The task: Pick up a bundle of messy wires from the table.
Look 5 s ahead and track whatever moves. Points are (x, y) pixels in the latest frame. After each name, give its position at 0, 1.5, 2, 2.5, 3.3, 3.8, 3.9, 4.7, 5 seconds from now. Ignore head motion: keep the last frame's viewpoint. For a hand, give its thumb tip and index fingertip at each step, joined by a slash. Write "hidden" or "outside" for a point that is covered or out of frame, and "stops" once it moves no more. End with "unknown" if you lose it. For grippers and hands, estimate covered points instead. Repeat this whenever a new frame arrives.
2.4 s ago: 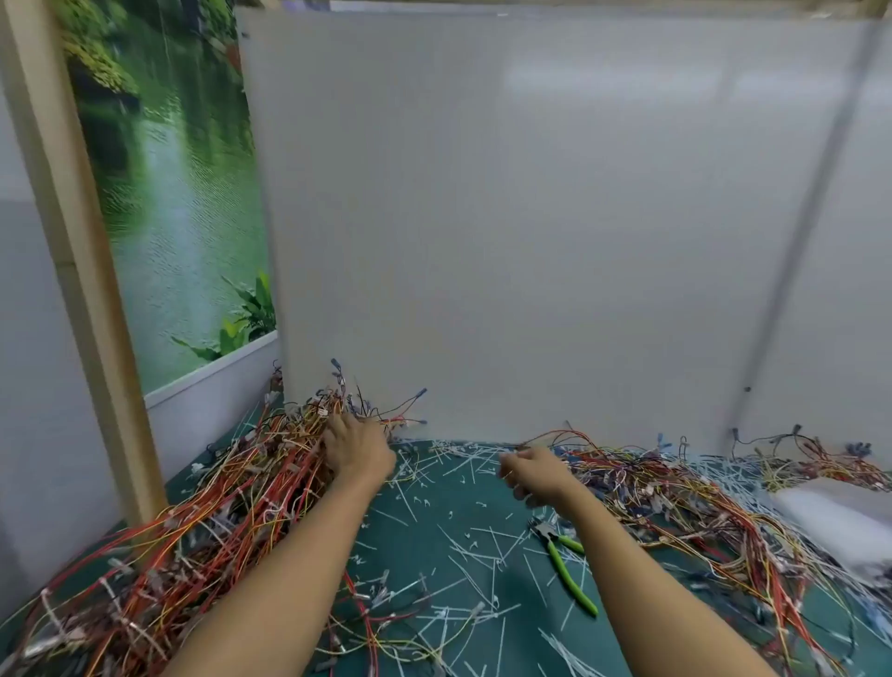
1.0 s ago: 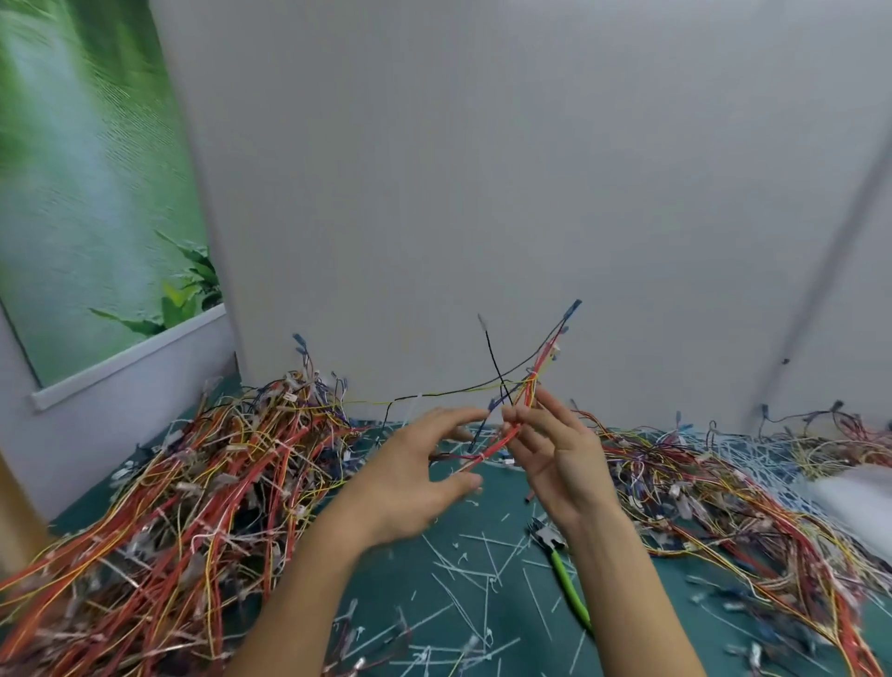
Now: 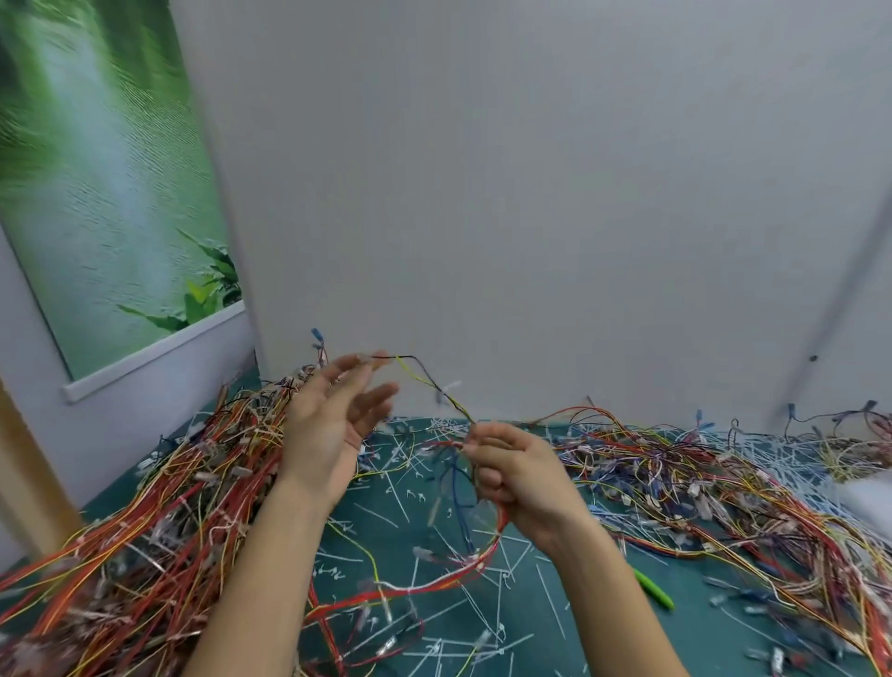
multicolored wire bundle with zip ties: (495, 530) (504, 418) (554, 447) (604, 476) (533, 389) (519, 353) (514, 356) (521, 412) (530, 441)
left hand: (369, 372)/(365, 360) (446, 433)/(480, 436) (403, 438)/(387, 454) (581, 558)/(582, 540) (455, 410)/(455, 390) (425, 380)/(454, 387) (396, 366)/(437, 381) (428, 387)/(436, 392) (435, 397)/(443, 403)
right hand: (462, 460)/(467, 437) (498, 416)/(503, 388) unknown

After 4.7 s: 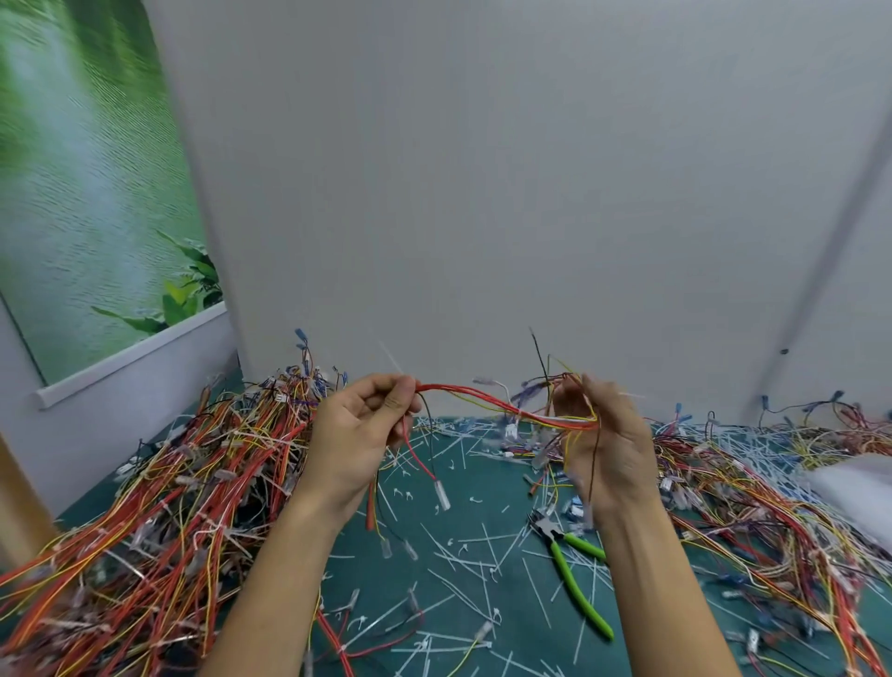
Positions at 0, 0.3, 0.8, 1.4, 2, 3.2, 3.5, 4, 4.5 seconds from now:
multicolored wire bundle with zip ties: (505, 408) (513, 436) (517, 432) (485, 403) (510, 492) (465, 493) (462, 503) (468, 522) (470, 529)
left hand: (412, 384)/(421, 390) (419, 395)/(428, 400) (425, 391)/(433, 410) (391, 368)/(404, 379) (433, 400)/(430, 396) (409, 372)/(422, 364) (437, 384)/(434, 385) (466, 403)/(479, 420) (477, 414)/(485, 433)
right hand: (583, 375)/(586, 386) (597, 411)/(621, 405) (591, 387)/(581, 368) (559, 412)/(572, 368) (549, 414)/(558, 378) (513, 433)/(502, 442) (476, 413)/(468, 400) (475, 408)/(468, 422) (476, 416)/(475, 433)

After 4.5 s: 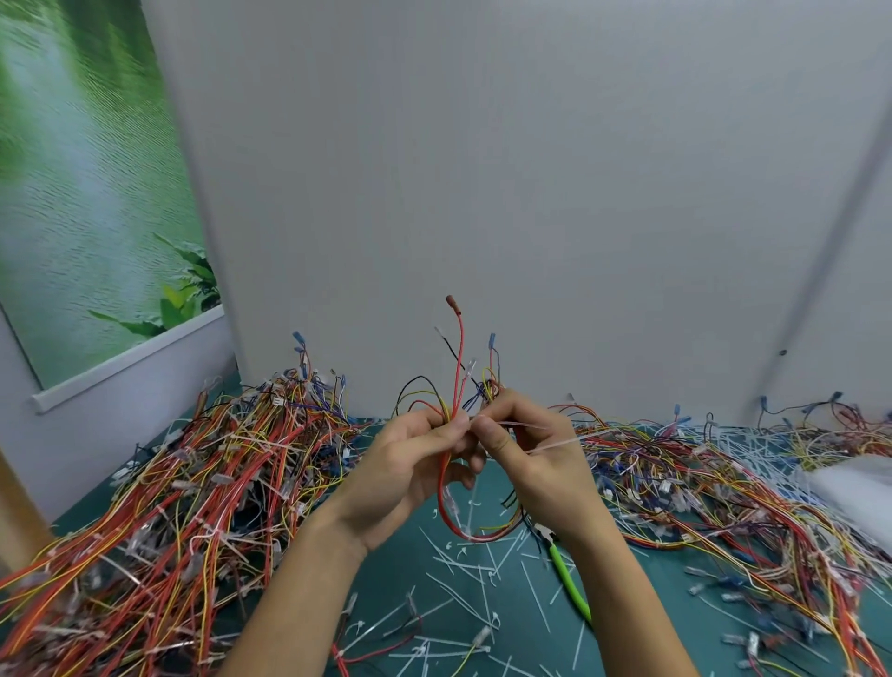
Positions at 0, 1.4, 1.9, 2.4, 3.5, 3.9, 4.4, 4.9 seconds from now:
multicolored wire bundle with zip ties: (467, 533) (498, 430) (501, 475) (502, 483) (490, 446) (488, 435) (503, 487) (522, 486)
left hand: (474, 417)/(482, 436) (373, 373)/(388, 372) (408, 394)/(417, 395) (404, 383)/(417, 396) (401, 401)/(409, 399) (356, 379)/(364, 373) (466, 433)/(457, 421) (484, 493)/(479, 494)
right hand: (473, 419)/(472, 436) (583, 411)/(614, 362) (578, 402)/(599, 364) (568, 398)/(545, 363) (570, 438)/(585, 415) (567, 412)/(588, 399) (566, 393)/(586, 388) (570, 388)/(590, 385)

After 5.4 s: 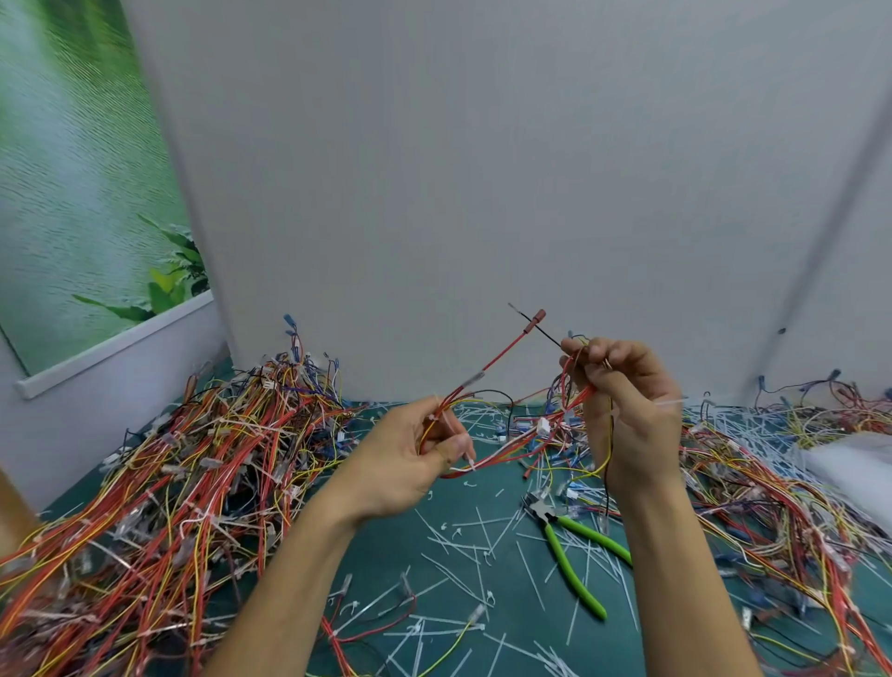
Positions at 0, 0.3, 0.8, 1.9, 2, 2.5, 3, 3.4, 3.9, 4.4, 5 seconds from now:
multicolored wire bundle with zip ties: (509, 447) (504, 428) (490, 440) (499, 454) (499, 454) (492, 466) (452, 379) (452, 378) (455, 392) (450, 395) (453, 403)
left hand: (465, 439)/(463, 441) (454, 422)/(450, 425) (416, 403)/(410, 417) (506, 446)/(507, 441) (503, 448)/(507, 442) (501, 432)/(502, 444) (435, 376)/(460, 369) (421, 372)/(441, 380) (453, 380)/(460, 381) (437, 378)/(446, 384) (435, 382)/(446, 393)
right hand: (586, 367)/(607, 362) (581, 370)/(605, 364) (556, 362)/(585, 364) (509, 375)/(522, 382) (509, 375)/(522, 381) (502, 380)/(496, 382) (616, 333)/(544, 332) (492, 399)/(499, 363) (486, 387)/(485, 376) (486, 391)/(476, 382) (488, 397)/(475, 388)

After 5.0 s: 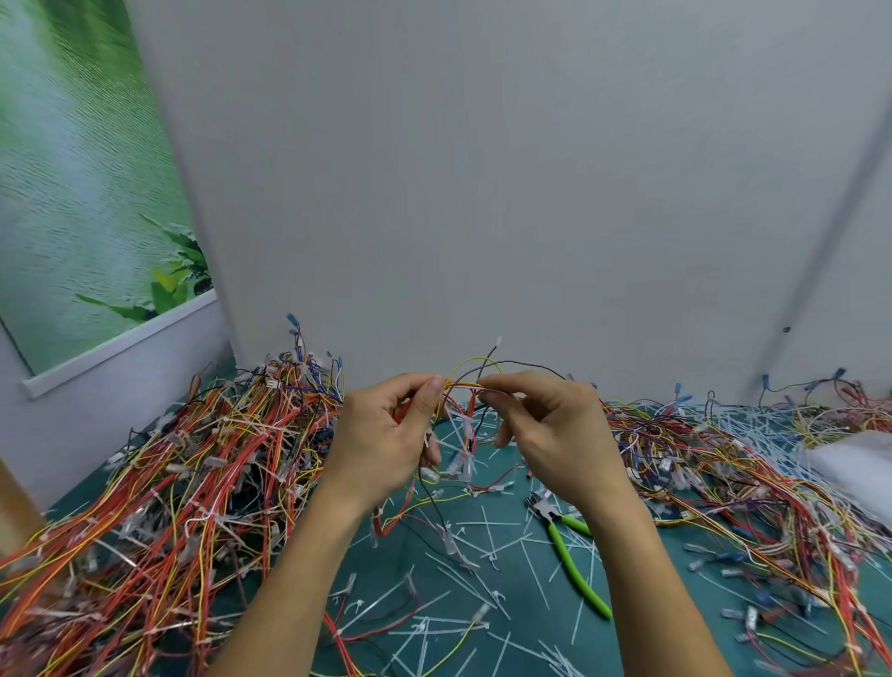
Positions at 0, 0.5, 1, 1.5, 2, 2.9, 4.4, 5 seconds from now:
multicolored wire bundle with zip ties: (457, 402) (463, 404) (451, 370) (378, 352) (434, 367) (513, 397) (496, 385) (470, 470)
left hand: (439, 382)/(450, 392) (459, 386)/(463, 401) (429, 365)/(450, 374) (343, 330)/(378, 338) (415, 361)/(439, 360) (476, 407)/(496, 383) (374, 368)/(382, 350) (368, 341)/(397, 335)
right hand: (492, 397)/(479, 387) (499, 391)/(487, 381) (534, 371)/(538, 340) (542, 355)/(554, 332) (541, 350)/(526, 341) (524, 349)/(487, 401) (642, 339)/(591, 335) (549, 359)/(524, 417)

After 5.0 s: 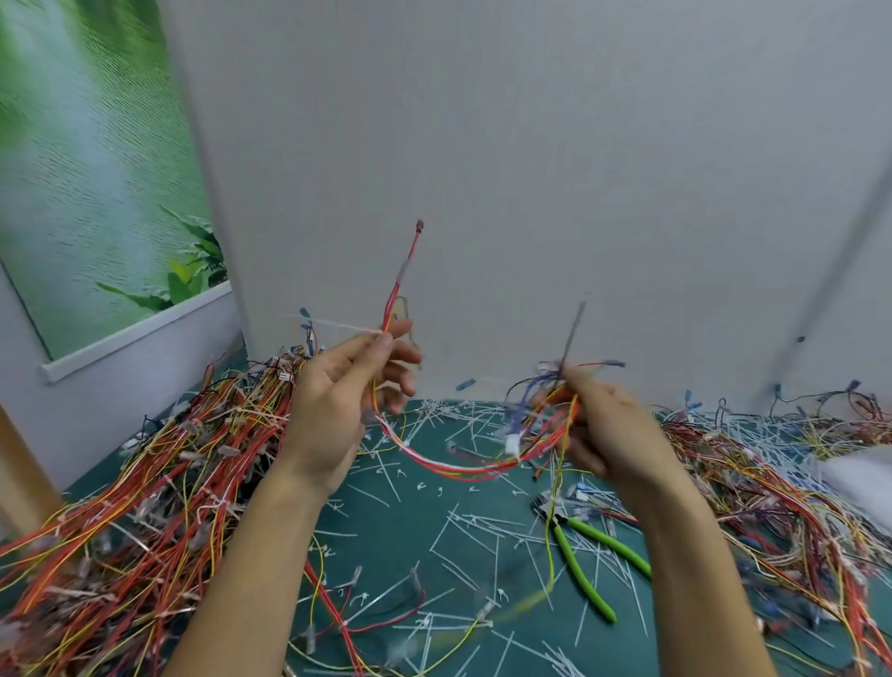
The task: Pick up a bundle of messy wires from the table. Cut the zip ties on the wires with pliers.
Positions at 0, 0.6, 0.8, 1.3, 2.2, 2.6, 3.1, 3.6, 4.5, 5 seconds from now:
multicolored wire bundle with zip ties: (481, 468) (411, 470) (407, 472) (412, 480) (383, 440) (363, 454) (358, 447) (383, 446) (419, 442) (421, 431)
green-handled cutting pliers: (580, 544) (580, 544) (576, 546) (583, 542) (505, 492) (547, 476) (571, 453) (580, 441) (482, 404) (464, 408)
left hand: (384, 336)/(412, 331) (407, 365)/(418, 358) (411, 369)/(417, 364) (416, 373)/(422, 369) (351, 334)/(355, 323) (330, 332)/(333, 324) (306, 334)/(305, 324) (344, 342)/(351, 341) (398, 350)/(396, 347) (407, 354)/(406, 352)
right hand: (562, 360)/(536, 417) (541, 466)/(553, 487) (559, 520)/(571, 507) (546, 511)/(560, 505) (481, 468)/(452, 483) (523, 445)/(497, 453) (560, 421)/(535, 417) (598, 410)/(573, 424) (475, 444)/(476, 378) (446, 438)/(445, 388)

